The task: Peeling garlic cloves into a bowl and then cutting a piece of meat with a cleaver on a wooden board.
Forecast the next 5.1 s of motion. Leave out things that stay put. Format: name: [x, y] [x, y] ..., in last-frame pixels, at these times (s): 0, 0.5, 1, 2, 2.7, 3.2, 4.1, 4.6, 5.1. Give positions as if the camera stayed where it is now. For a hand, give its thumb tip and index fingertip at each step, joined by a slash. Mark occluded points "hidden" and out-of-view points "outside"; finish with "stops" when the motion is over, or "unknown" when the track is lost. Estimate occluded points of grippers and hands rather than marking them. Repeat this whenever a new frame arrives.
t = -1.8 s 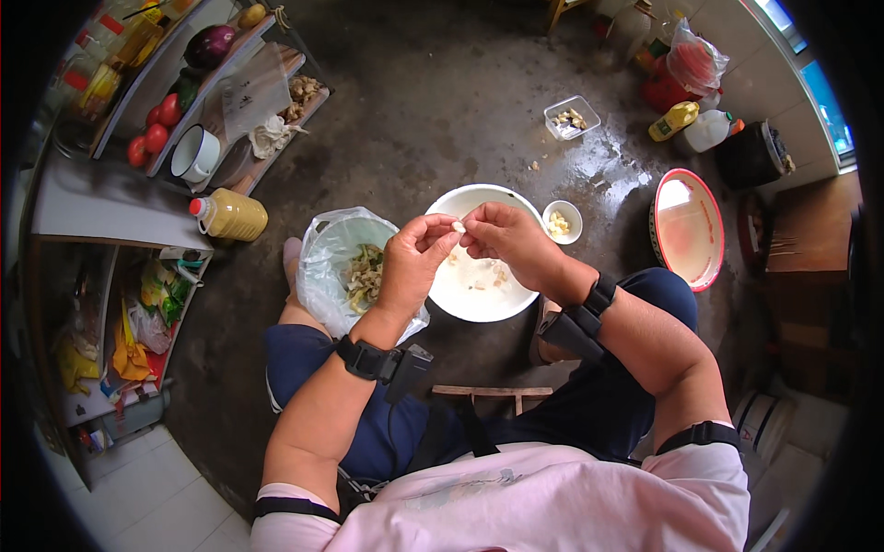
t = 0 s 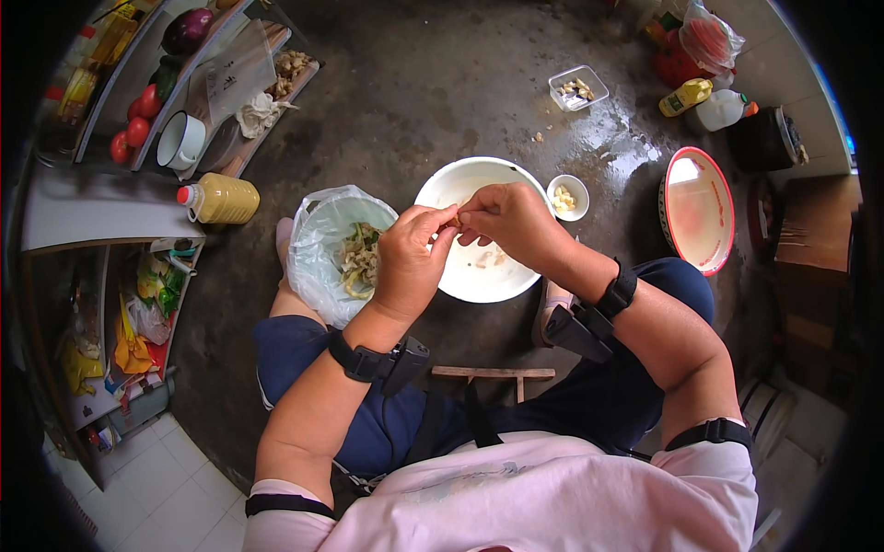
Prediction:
pale garlic clove: [457, 214] [460, 215] [452, 216] [436, 210] [449, 224] [449, 221] [446, 226] stops
left hand: [454, 228]/[457, 206] [456, 231]/[459, 211] [450, 224]/[451, 204] [437, 218]/[438, 200] [442, 222]/[446, 216] [444, 224]/[447, 222] [438, 222]/[441, 222] stops
right hand: [468, 217]/[462, 223] [471, 221]/[467, 231] [468, 215]/[465, 224] [474, 200]/[474, 209] [460, 218]/[462, 222] [458, 231]/[461, 227] [461, 239]/[461, 231] [465, 237]/[467, 232] [469, 215]/[462, 224]

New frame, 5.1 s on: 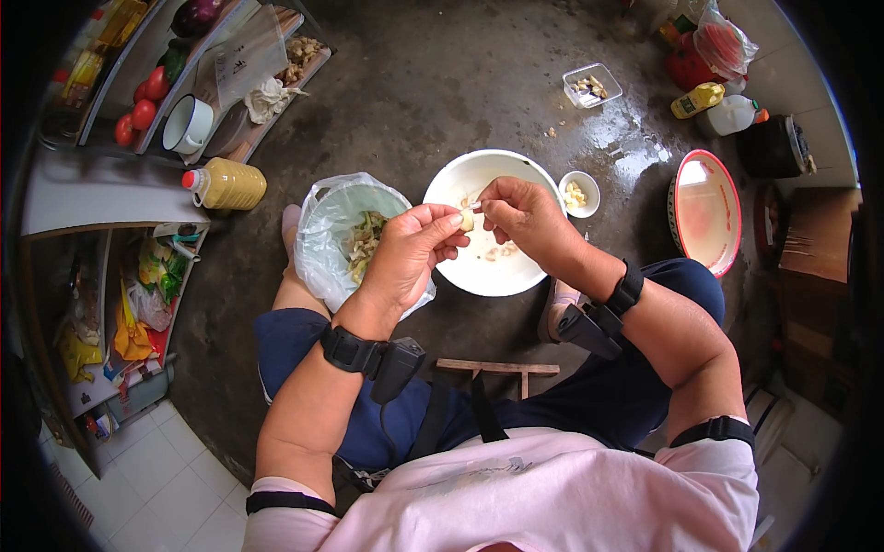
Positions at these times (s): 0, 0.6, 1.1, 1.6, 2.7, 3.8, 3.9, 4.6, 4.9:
pale garlic clove: [466, 219] [464, 222] [463, 220] [467, 212] [445, 211] [449, 219] stops
left hand: [454, 215]/[461, 214] [457, 221]/[462, 216] [457, 223]/[457, 215] [459, 220]/[462, 209] [433, 213]/[440, 205] [436, 218]/[446, 216] [435, 218]/[446, 215] [443, 222]/[452, 215] [449, 221]/[454, 213]
right hand: [487, 206]/[479, 215] [474, 220]/[476, 218] [476, 221]/[478, 221] [483, 213]/[479, 219] [491, 181]/[482, 189] [468, 221]/[465, 214] [468, 222]/[465, 215] [473, 214]/[473, 216] [486, 196]/[480, 203]

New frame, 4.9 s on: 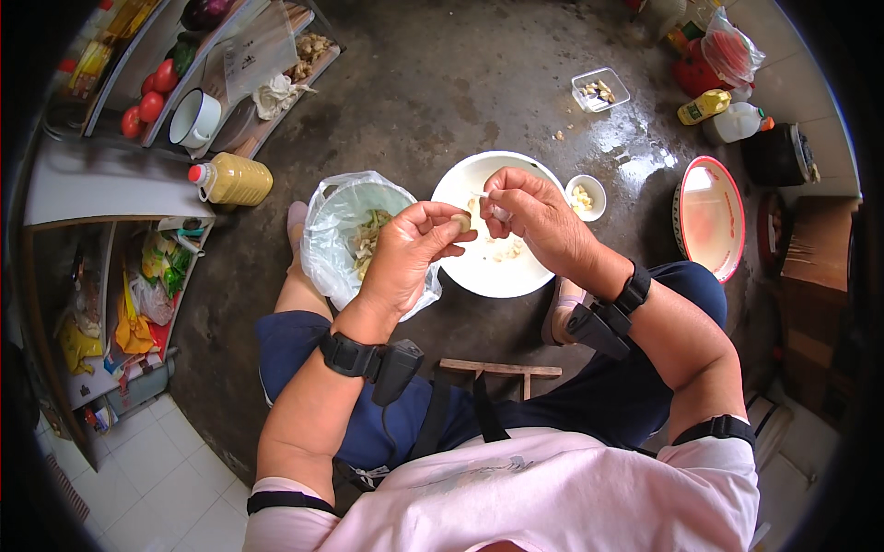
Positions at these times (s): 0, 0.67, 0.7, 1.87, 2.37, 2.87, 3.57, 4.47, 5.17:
left hand: [459, 222]/[464, 214] [461, 232]/[460, 222] [461, 232]/[461, 224] [464, 236]/[459, 232] [468, 238]/[460, 237] [471, 233]/[464, 233] [464, 231]/[464, 227] [451, 222]/[453, 214] [448, 222]/[455, 220]
right hand: [496, 198]/[490, 204] [471, 223]/[473, 224] [471, 222]/[473, 225] [476, 234]/[478, 228] [484, 238]/[493, 238] [492, 231]/[499, 226] [474, 222]/[474, 227] [470, 228]/[470, 223] [475, 221]/[481, 217]

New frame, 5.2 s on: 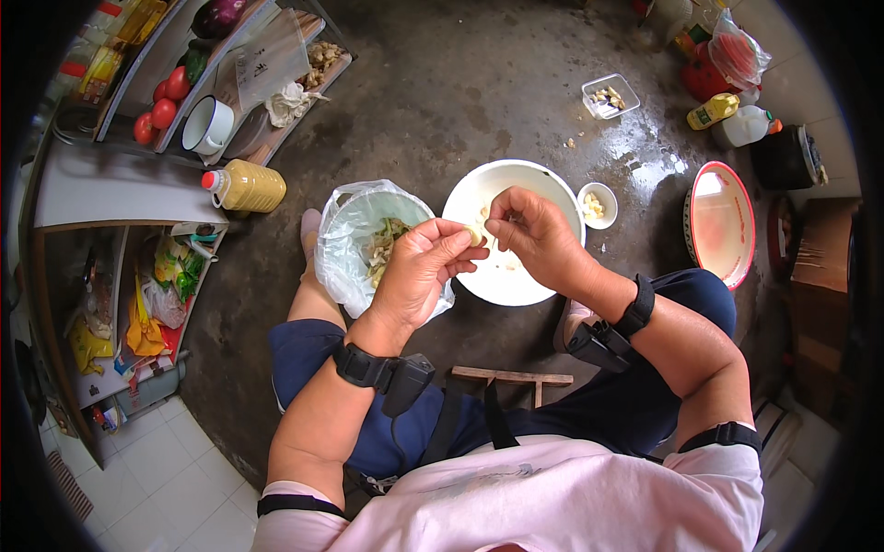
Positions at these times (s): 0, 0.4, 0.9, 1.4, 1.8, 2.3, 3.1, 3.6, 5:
left hand: [462, 232]/[470, 230] [459, 229]/[468, 225] [461, 231]/[470, 230] [459, 229]/[468, 223] [460, 230]/[470, 224] [459, 232]/[472, 226] [466, 239]/[477, 222] [463, 235]/[477, 221] [474, 249]/[475, 228]
right hand: [489, 231]/[495, 226] [484, 238]/[488, 232] [490, 233]/[498, 231] [485, 238]/[491, 236] [484, 245]/[490, 232] [489, 238]/[488, 233] [489, 226]/[487, 234] [498, 212]/[497, 224] [482, 234]/[487, 240]

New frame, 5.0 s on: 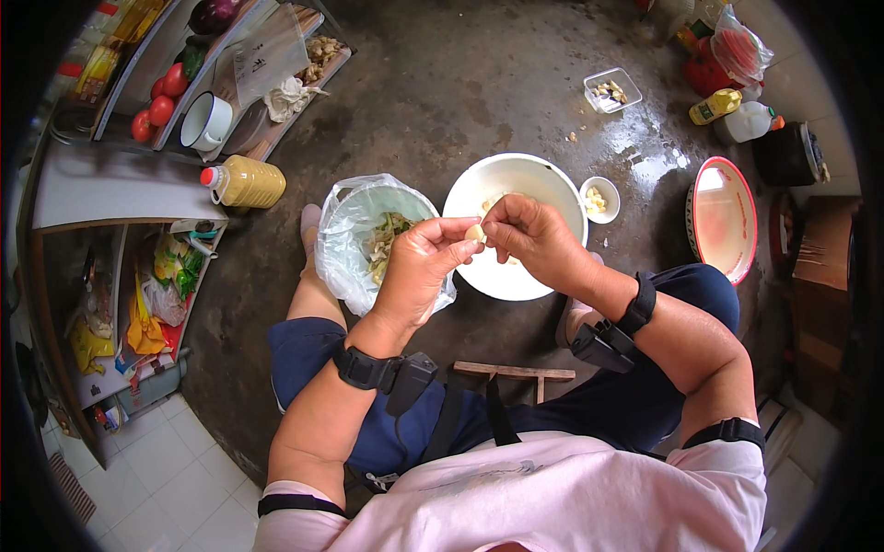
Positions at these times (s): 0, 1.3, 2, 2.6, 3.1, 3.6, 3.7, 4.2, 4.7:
pale garlic clove: [475, 235] [473, 238] [459, 224] [292, 213] [269, 227] [290, 216] [296, 214] [357, 199] [375, 202]
left hand: [476, 244]/[477, 223] [478, 245]/[475, 232] [464, 225]/[457, 215] [288, 212]/[286, 213] [263, 228]/[261, 229] [280, 213]/[280, 218] [291, 210]/[289, 213] [355, 198]/[351, 198] [373, 195]/[369, 204]
right hand: [485, 229]/[490, 235] [487, 238]/[488, 240] [505, 236]/[491, 241] [456, 228]/[455, 237] [383, 248]/[374, 234] [408, 241]/[410, 246] [411, 247]/[410, 246] [412, 257]/[402, 243] [418, 213]/[411, 213]

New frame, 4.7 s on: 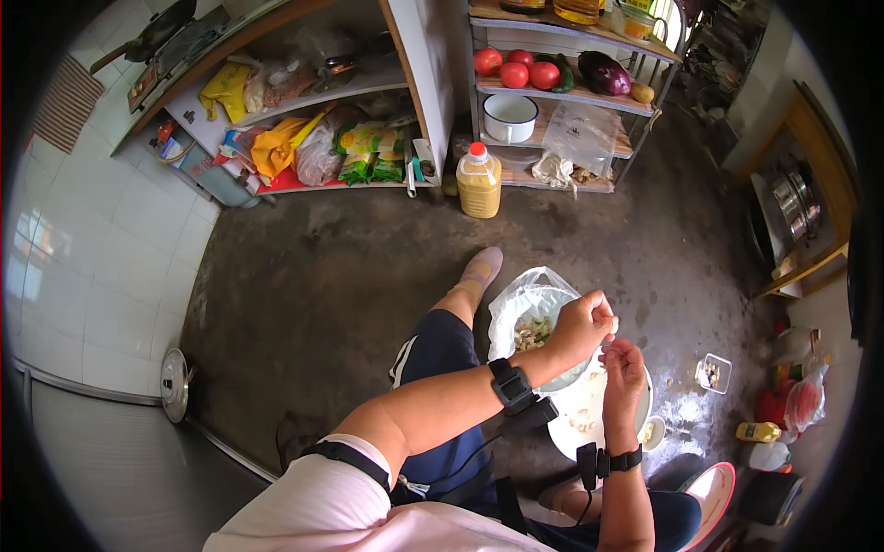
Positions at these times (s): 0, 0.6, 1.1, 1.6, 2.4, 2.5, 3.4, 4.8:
pale garlic clove: [613, 324] [616, 324] [612, 356] [614, 362] [634, 444] [638, 436] hidden hidden
small unpeeled garlic clove: hidden hidden hidden hidden hidden hidden [573, 419] [646, 396]
left hand: [616, 320]/[609, 321] [614, 319]/[610, 320] [609, 341]/[603, 344] [606, 349]/[601, 354] [615, 361]/[608, 364] [616, 360]/[608, 361] [610, 360]/[600, 367] [620, 408]/[625, 392]
right hand: [614, 351]/[609, 347] [586, 367]/[588, 356] [606, 363]/[625, 347] [617, 368]/[622, 367] [635, 443]/[636, 441] [635, 435]/[634, 434] [569, 434]/[566, 430] [640, 407]/[647, 392]

